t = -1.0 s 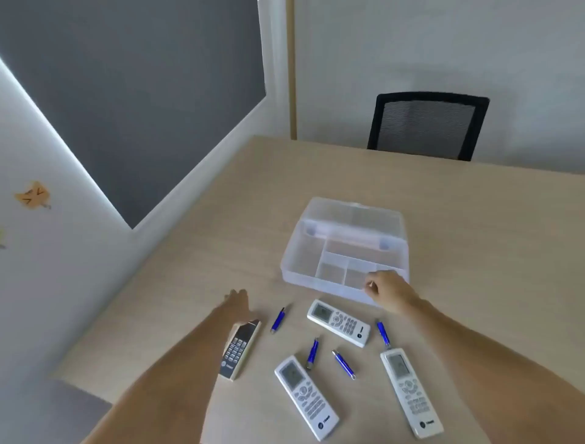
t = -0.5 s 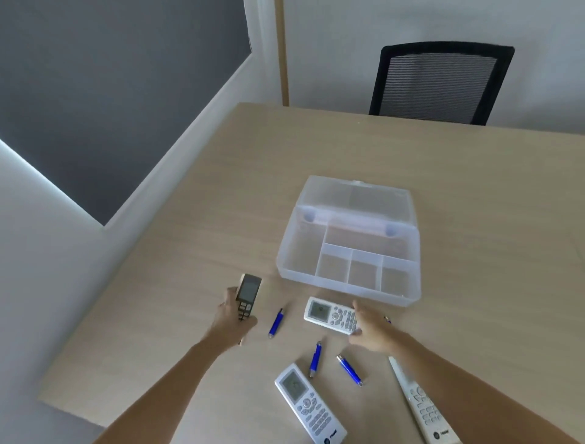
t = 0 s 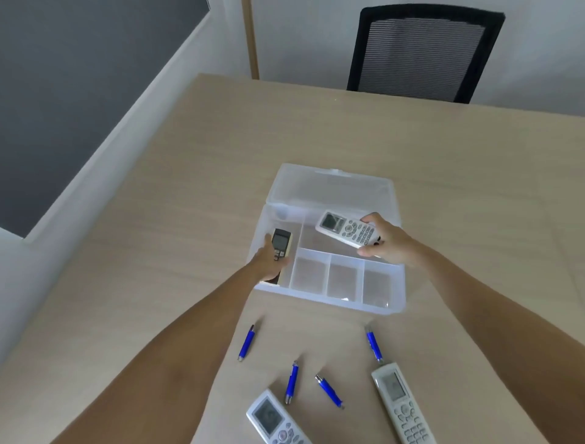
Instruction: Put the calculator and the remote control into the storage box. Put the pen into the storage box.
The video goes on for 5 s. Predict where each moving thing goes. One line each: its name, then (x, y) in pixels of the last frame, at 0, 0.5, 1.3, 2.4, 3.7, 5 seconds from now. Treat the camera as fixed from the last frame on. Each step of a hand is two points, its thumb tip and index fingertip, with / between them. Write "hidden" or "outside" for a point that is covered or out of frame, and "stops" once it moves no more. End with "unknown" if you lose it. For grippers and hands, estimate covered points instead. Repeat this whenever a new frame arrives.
white remote control: (348, 230) (331, 246) (334, 251) hidden hidden hidden
white remote control: (284, 432) (284, 432) (286, 436) (334, 248) hidden hidden
white remote control: (405, 410) (405, 410) (402, 411) (389, 230) (336, 242) (336, 242)
blue pen: (247, 342) (247, 342) (247, 342) (247, 342) (281, 360) (282, 277)
left hand: (290, 259)/(269, 234) (285, 260)/(273, 248) outside/(282, 404) (317, 240)/(329, 238) (272, 371)/(268, 359) (283, 281)/(281, 282)
right hand: (359, 251)/(362, 223) (350, 251)/(341, 241) (392, 430)/(411, 401) (397, 234)/(398, 228) (374, 358)/(368, 358) (368, 290)/(375, 286)

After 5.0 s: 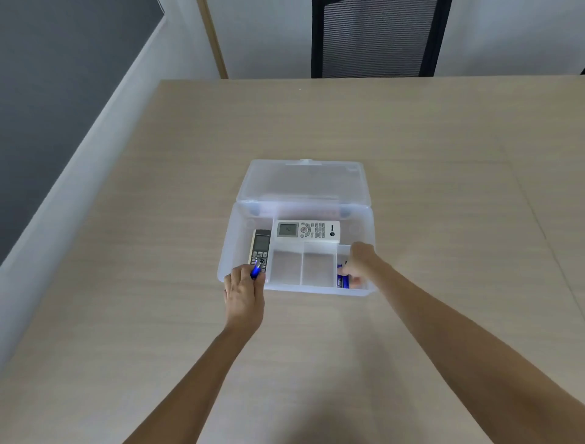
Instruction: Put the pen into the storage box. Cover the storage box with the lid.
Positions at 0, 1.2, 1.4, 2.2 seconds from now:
translucent storage box lid: (304, 182) (304, 183) (305, 171) (303, 253)
left hand: (256, 275)/(256, 276) (292, 282)/(265, 253) (291, 278)/(267, 257) (258, 279)/(232, 274)
right hand: (343, 273)/(349, 269) (356, 199)/(362, 201) (358, 204)/(357, 196) (345, 292)/(352, 271)

